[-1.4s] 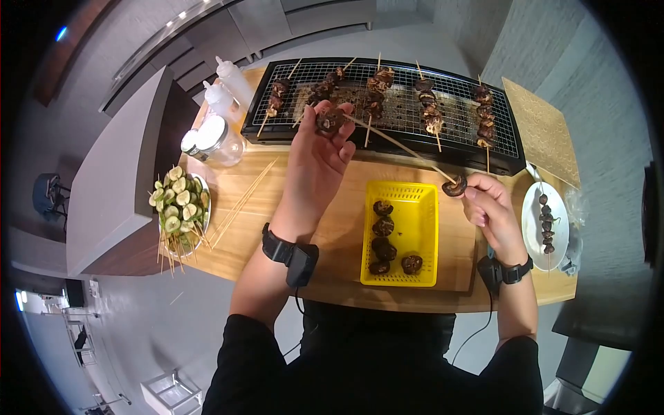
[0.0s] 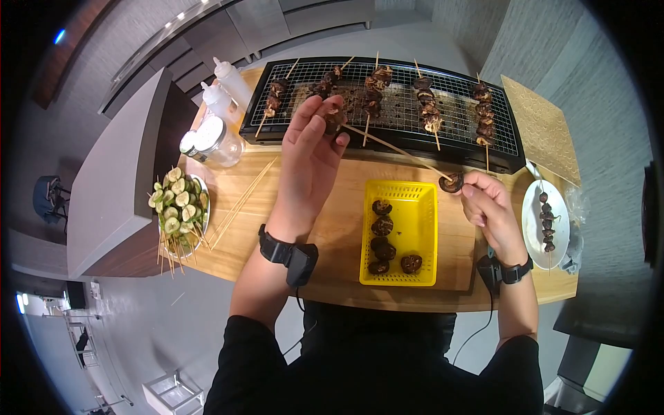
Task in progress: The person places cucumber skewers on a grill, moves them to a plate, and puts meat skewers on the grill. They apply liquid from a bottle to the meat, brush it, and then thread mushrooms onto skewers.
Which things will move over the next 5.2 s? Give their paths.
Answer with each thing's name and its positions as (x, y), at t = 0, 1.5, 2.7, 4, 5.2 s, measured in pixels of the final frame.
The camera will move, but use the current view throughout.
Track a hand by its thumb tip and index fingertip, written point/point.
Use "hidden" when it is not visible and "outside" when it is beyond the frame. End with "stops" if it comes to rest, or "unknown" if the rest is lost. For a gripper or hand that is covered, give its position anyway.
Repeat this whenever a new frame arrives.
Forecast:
wooden skewer with mushrooms: (407, 155) (406, 173) (409, 190) (431, 135) (416, 141)
brown shiitake mushroom: (333, 120) (390, 166) (427, 198) (456, 163) (449, 172)
brown shiitake mushroom: (382, 207) (382, 207) hidden hidden (370, 130)
left hand: (309, 117)/(319, 97) (407, 198)/(413, 155) (416, 214)/(431, 185) (387, 211)/(396, 208) (359, 132)/(359, 118)
right hand: (465, 188)/(459, 194) (460, 195)/(453, 199) (453, 201)/(443, 207) (480, 181)/(471, 186) (470, 185)/(462, 191)

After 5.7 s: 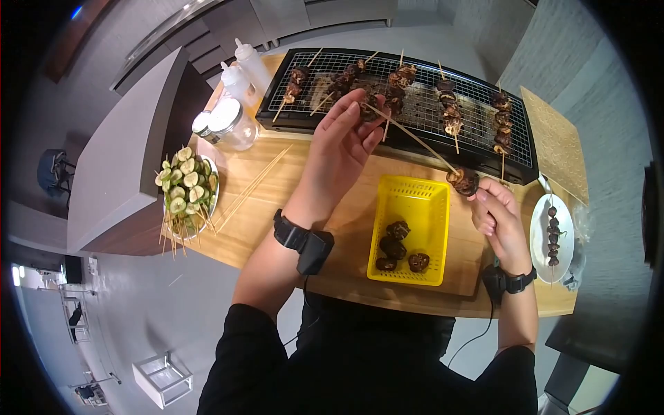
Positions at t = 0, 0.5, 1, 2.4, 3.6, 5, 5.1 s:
wooden skewer with mushrooms: (425, 146) (424, 146) (422, 146) (413, 173) (435, 139) (425, 146) (425, 148)
brown shiitake mushroom: (458, 177) (457, 177) (456, 177) (444, 192) (464, 171) (457, 176) (456, 177)
brown shiitake mushroom: (369, 109) (365, 103) (363, 101) (434, 184) (453, 160) (447, 167) (445, 167)
brown shiitake mushroom: (397, 230) (397, 230) (397, 230) (397, 230) (405, 223) (354, 102) (354, 103)
left hand: (350, 106)/(360, 92) (349, 106)/(352, 87) (351, 108)/(349, 87) (433, 203)/(437, 159) (405, 232)/(416, 216) (335, 102)/(360, 95) (336, 102)/(361, 95)
right hand: (480, 191)/(472, 197) (480, 190)/(470, 196) (479, 192)/(469, 198) (470, 204)/(460, 209) (486, 190)/(477, 195) (483, 192)/(474, 199) (482, 193)/(471, 199)

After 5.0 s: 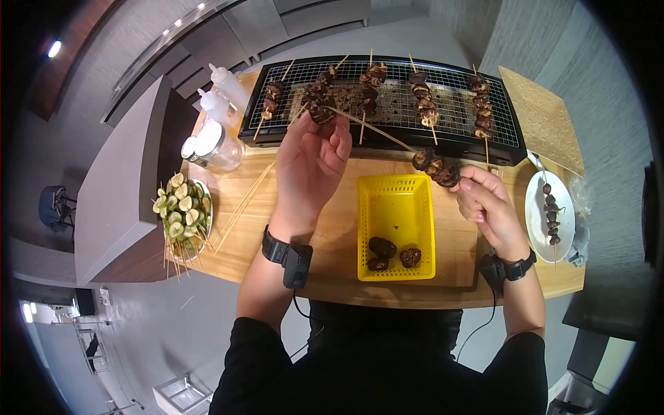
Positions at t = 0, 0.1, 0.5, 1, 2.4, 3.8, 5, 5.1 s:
wooden skewer with mushrooms: (398, 142) (399, 144) (397, 146) (397, 146) (403, 156) (420, 127) (414, 135) (412, 136)
brown shiitake mushroom: (436, 168) (435, 169) (434, 169) (434, 169) (435, 174) (453, 157) (447, 161) (446, 162)
brown shiitake mushroom: (423, 160) (421, 161) (420, 161) (420, 161) (424, 169) (444, 148) (437, 153) (436, 154)
brown shiitake mushroom: (322, 111) (322, 112) (323, 111) (325, 109) (416, 158) (436, 139) (429, 145) (428, 146)
brown shiitake mushroom: (410, 256) (410, 256) (410, 256) (410, 256) (410, 256) (425, 199) (338, 124) (333, 121)
left hand: (302, 115)/(325, 103) (302, 115)/(326, 104) (307, 117)/(319, 102) (315, 121)/(313, 107) (405, 185)/(402, 143) (415, 213)/(434, 176) (316, 124)/(350, 108) (306, 120)/(345, 108)
right hand: (465, 180)/(455, 188) (463, 182)/(453, 188) (461, 182)/(452, 188) (461, 181)/(452, 188) (464, 183)/(454, 193) (478, 173)/(470, 181) (476, 175)/(466, 185) (475, 176)/(466, 186)

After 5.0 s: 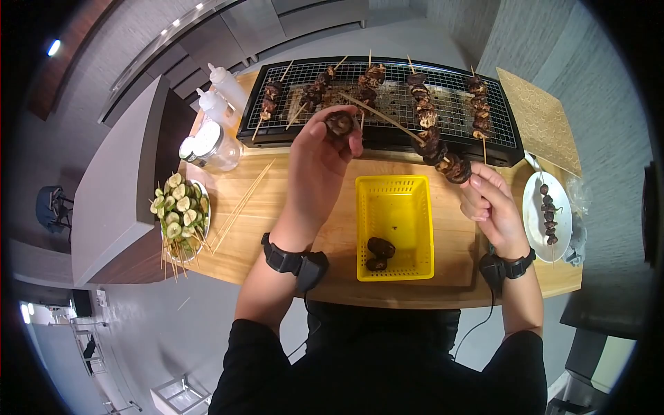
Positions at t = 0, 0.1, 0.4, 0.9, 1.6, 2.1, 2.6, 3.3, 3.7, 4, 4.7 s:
wooden skewer with mushrooms: (413, 136) (411, 137) (407, 141) (401, 147) (401, 148) (400, 154) (409, 137) stops
brown shiitake mushroom: (446, 162) (445, 163) (443, 165) (439, 168) (438, 171) (436, 174) (445, 167) stops
brown shiitake mushroom: (436, 154) (435, 155) (432, 157) (428, 161) (426, 162) (424, 167) (434, 158) stops
brown shiitake mushroom: (428, 145) (427, 146) (424, 149) (419, 153) (417, 155) (414, 159) (426, 149) stops
brown shiitake mushroom: (338, 124) (333, 121) (321, 121) (318, 120) (333, 122) (385, 147) (416, 142) stops
brown shiitake mushroom: (385, 249) (385, 249) (385, 249) (385, 249) (385, 249) (385, 249) (385, 249) (385, 249) (387, 244) (391, 240) (394, 234)
left hand: (316, 124)/(350, 109) (307, 120)/(345, 109) (298, 119)/(337, 106) (298, 117)/(334, 103) (308, 119)/(340, 105) (381, 157)/(385, 130) (406, 195)/(404, 149) (390, 254)/(392, 237) (391, 249)/(395, 232) (392, 247)/(398, 232) (395, 243)/(404, 226)

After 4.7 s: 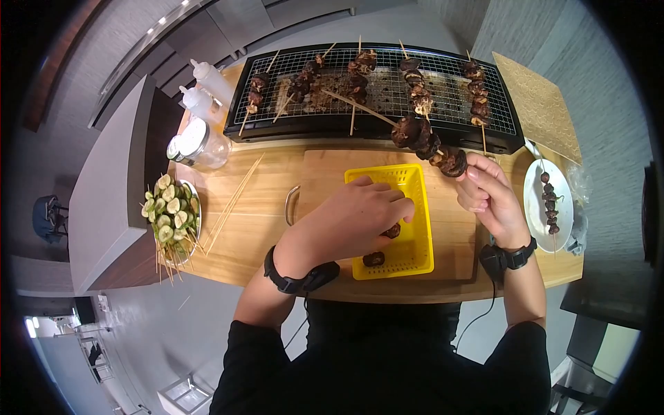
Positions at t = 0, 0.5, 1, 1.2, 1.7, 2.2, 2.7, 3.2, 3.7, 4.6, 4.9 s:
wooden skewer with mushrooms: (402, 125) (404, 125) (407, 120) (400, 129) (392, 135) (392, 135) (391, 135) (390, 136) (392, 143) (403, 120) (402, 121)
brown shiitake mushroom: (443, 155) (444, 155) (447, 156) (441, 158) (434, 161) (433, 161) (432, 161) (432, 163) (430, 166) (446, 153) (445, 154)
brown shiitake mushroom: (431, 146) (432, 146) (436, 145) (429, 148) (420, 152) (419, 152) (418, 152) (418, 152) (415, 157) (434, 142) (432, 144)
brown shiitake mushroom: (422, 137) (424, 136) (428, 135) (419, 139) (409, 143) (409, 143) (408, 142) (407, 143) (405, 149) (423, 131) (422, 133)
brown shiitake mushroom: (409, 131) (410, 130) (414, 129) (406, 134) (396, 139) (396, 138) (395, 137) (395, 138) (395, 143) (410, 124) (409, 127)
brown shiitake mushroom: (391, 229) (404, 195) (346, 117) (313, 108) (311, 103) (316, 101) (319, 100) (344, 108) (386, 140) (398, 119) (395, 121)
left hand: (392, 238)/(401, 220) (403, 205)/(409, 193) (333, 120)/(336, 102) (290, 107)/(310, 89) (286, 108)/(303, 80) (293, 109)/(305, 78) (302, 110)/(303, 79) (329, 119)/(321, 83) (375, 149)/(361, 96) (384, 212)/(386, 198) (376, 222)/(383, 211)

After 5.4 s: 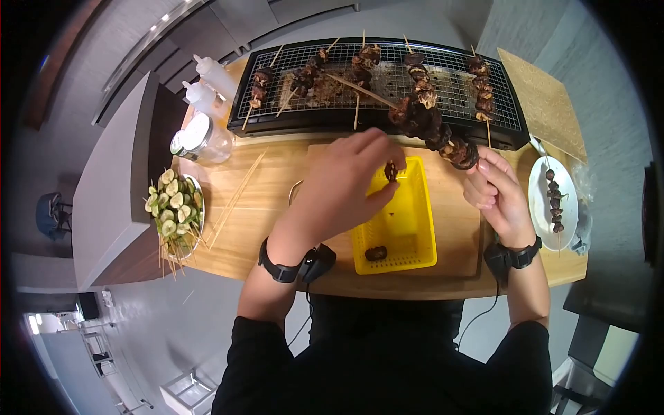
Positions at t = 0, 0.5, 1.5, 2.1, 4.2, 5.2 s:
wooden skewer with mushrooms: (407, 113) (402, 122) (393, 130) (393, 131) (414, 110) (414, 111)
brown shiitake mushroom: (452, 148) (447, 151) (439, 156) (440, 159) (455, 147) (455, 148)
brown shiitake mushroom: (439, 137) (433, 142) (425, 147) (423, 149) (443, 135) (442, 136)
brown shiitake mushroom: (427, 126) (423, 131) (414, 137) (412, 139) (430, 120) (430, 123)
brown shiitake mushroom: (414, 118) (409, 125) (400, 132) (399, 135) (416, 111) (417, 115)
brown shiitake mushroom: (400, 112) (395, 120) (388, 126) (388, 130) (404, 106) (404, 108)
brown shiitake mushroom: (391, 170) (310, 96) (350, 112) (377, 125) (396, 100) (394, 102)
brown shiitake mushroom: (376, 253) (376, 253) (376, 253) (376, 253) hidden (392, 221)
left hand: (389, 184)/(394, 163) (286, 102)/(301, 79) (337, 123)/(324, 81) (367, 140)/(350, 91) (385, 238)/(395, 219) (387, 227)/(400, 210)

